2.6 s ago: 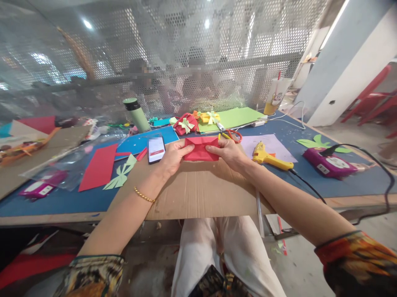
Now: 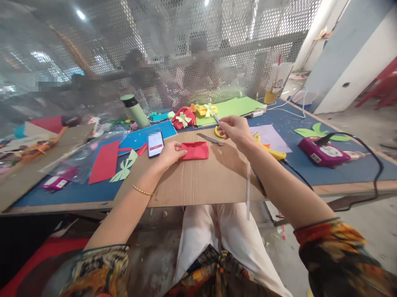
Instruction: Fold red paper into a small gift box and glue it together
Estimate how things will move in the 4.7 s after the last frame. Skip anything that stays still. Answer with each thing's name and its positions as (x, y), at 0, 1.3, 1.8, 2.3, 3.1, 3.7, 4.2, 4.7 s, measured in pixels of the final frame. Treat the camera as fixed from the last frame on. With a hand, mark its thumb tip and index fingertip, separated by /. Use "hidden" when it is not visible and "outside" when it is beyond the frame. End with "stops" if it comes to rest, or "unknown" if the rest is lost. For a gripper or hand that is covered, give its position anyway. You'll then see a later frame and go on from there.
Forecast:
red paper sheet: (105, 161) (105, 153) (102, 151) (180, 170) (193, 178) (196, 178) (194, 174) (198, 172)
left hand: (189, 153)/(185, 149) (125, 158)/(116, 158) (108, 147)/(108, 153) (166, 181)/(173, 180) (193, 185)/(197, 188) (176, 190)/(181, 191) (176, 178)/(179, 182) (178, 173)/(179, 177)
right hand: (216, 123)/(218, 123) (230, 117)/(227, 121) (223, 109)/(226, 121) (257, 160)/(263, 169) unknown

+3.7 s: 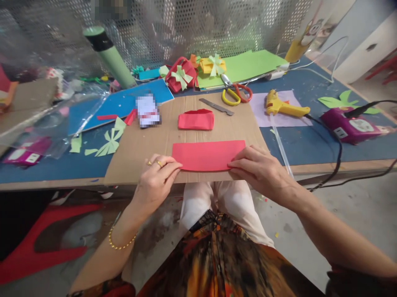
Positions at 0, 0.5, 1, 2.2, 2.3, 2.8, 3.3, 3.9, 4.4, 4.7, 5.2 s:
red paper sheet: (208, 155) (206, 151) (208, 149) (206, 148) (205, 148) (212, 148) (217, 148) (216, 149) (213, 151) stops
left hand: (177, 166)/(183, 168) (176, 153)/(179, 157) (177, 147)/(178, 152) (175, 153)/(170, 137) (175, 152)/(168, 135) (183, 152)/(196, 149) (183, 152)/(207, 149) (184, 152)/(207, 147) (188, 153)/(208, 146) (199, 163)/(204, 147) (202, 180)/(179, 155)
right hand: (233, 167)/(228, 171) (235, 154)/(236, 163) (232, 149)/(237, 151) (232, 146)/(237, 152) (232, 146)/(238, 152) (233, 148)/(234, 146) (229, 165)/(223, 151) (221, 183)/(227, 158) (206, 181)/(209, 151) stops

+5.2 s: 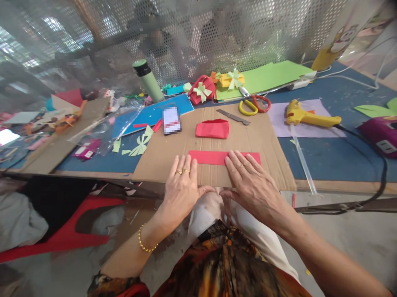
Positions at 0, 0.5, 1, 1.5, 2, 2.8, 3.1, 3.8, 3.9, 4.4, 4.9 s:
red paper sheet: (223, 158) (221, 157) (222, 158) (223, 157) (208, 155) (208, 160) (212, 164) (209, 164) stops
flat metal knife: (233, 117) (233, 117) (233, 117) (233, 117) (241, 123) (259, 136) (297, 194) (265, 183) (264, 183) (255, 186) (256, 191)
left hand: (215, 186)/(195, 160) (236, 197)/(225, 160) (215, 190)/(203, 161) (209, 182)/(203, 161) (197, 179)/(194, 160) (198, 185)/(194, 163) (217, 198)/(215, 164) (220, 194)/(218, 161) (220, 194)/(217, 161) (220, 196)/(223, 168) (220, 198)/(223, 168)
right hand: (221, 186)/(224, 159) (224, 181)/(225, 159) (225, 185)/(226, 159) (260, 184)/(269, 178) unknown

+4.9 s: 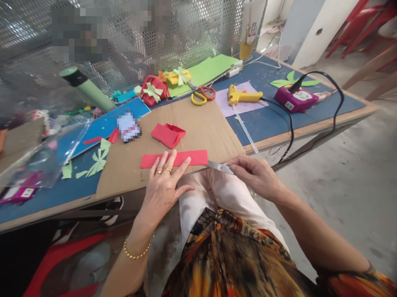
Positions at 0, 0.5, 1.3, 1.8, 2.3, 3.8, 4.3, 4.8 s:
red paper sheet: (175, 159) (174, 160) (173, 161) (173, 161) (173, 161) (178, 160) (199, 157) (201, 157)
flat metal knife: (220, 167) (213, 169) (215, 166) (214, 166) (208, 168) (202, 170) (222, 164) (223, 164)
left hand: (194, 185)/(189, 158) (198, 189)/(184, 152) (184, 156)/(197, 155) (186, 154)/(198, 155) (188, 154)/(199, 155) (166, 180)/(169, 163) (187, 171)/(196, 156) (194, 164)/(207, 152)
right hand: (230, 165)/(228, 173) (221, 167)/(222, 173) (223, 164)/(225, 171) (222, 164)/(223, 172) (215, 166)/(217, 174) (211, 169)/(211, 174) (229, 161)/(228, 167) (229, 160)/(227, 166)

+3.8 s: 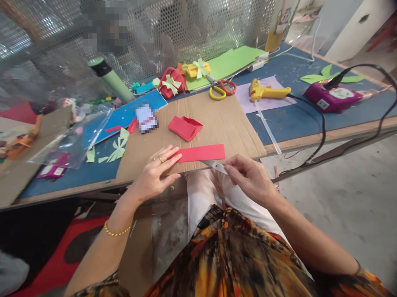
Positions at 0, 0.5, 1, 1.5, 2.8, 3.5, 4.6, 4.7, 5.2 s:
red paper sheet: (194, 153) (216, 153) (217, 153) (216, 153) (216, 153) (212, 156) stops
flat metal knife: (217, 166) (240, 161) (241, 161) (240, 163) (223, 167) (218, 171) (212, 173) (211, 173) (202, 175)
left hand: (180, 173)/(185, 155) (202, 166)/(212, 151) (209, 159)/(223, 148) (209, 159)/(223, 147) (209, 166)/(224, 147) (186, 160)/(204, 152) (180, 166)/(198, 158) (180, 166)/(198, 157) (176, 166)/(200, 158)
right hand: (227, 166)/(226, 171) (248, 159)/(245, 165) (247, 159)/(243, 164) (247, 160)/(247, 168) (231, 163)/(233, 173) (226, 166)/(229, 176) (222, 167)/(224, 177) (221, 168)/(223, 177) (211, 169)/(217, 178)

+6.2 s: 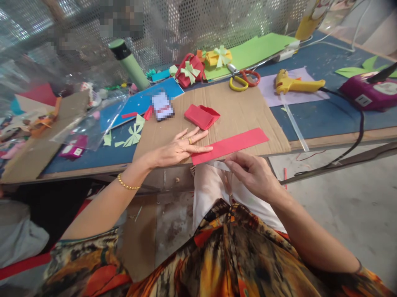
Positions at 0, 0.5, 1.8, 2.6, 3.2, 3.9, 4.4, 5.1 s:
red paper sheet: (228, 145) (228, 146) (235, 147) (219, 152) (233, 146) (243, 112) (246, 119) (242, 158)
red paper strip: hidden hidden hidden hidden (210, 147) (165, 121) (139, 133) (110, 147)
flat metal knife: (220, 165) (210, 171) hidden (226, 81) stops
left hand: (194, 150)/(213, 150) (195, 150)/(213, 150) (213, 155)/(214, 150) (199, 150)/(208, 142) (196, 144)/(203, 134) (141, 132)/(144, 128) unknown
right hand: (228, 162)/(231, 172) (219, 167)/(222, 177) unknown

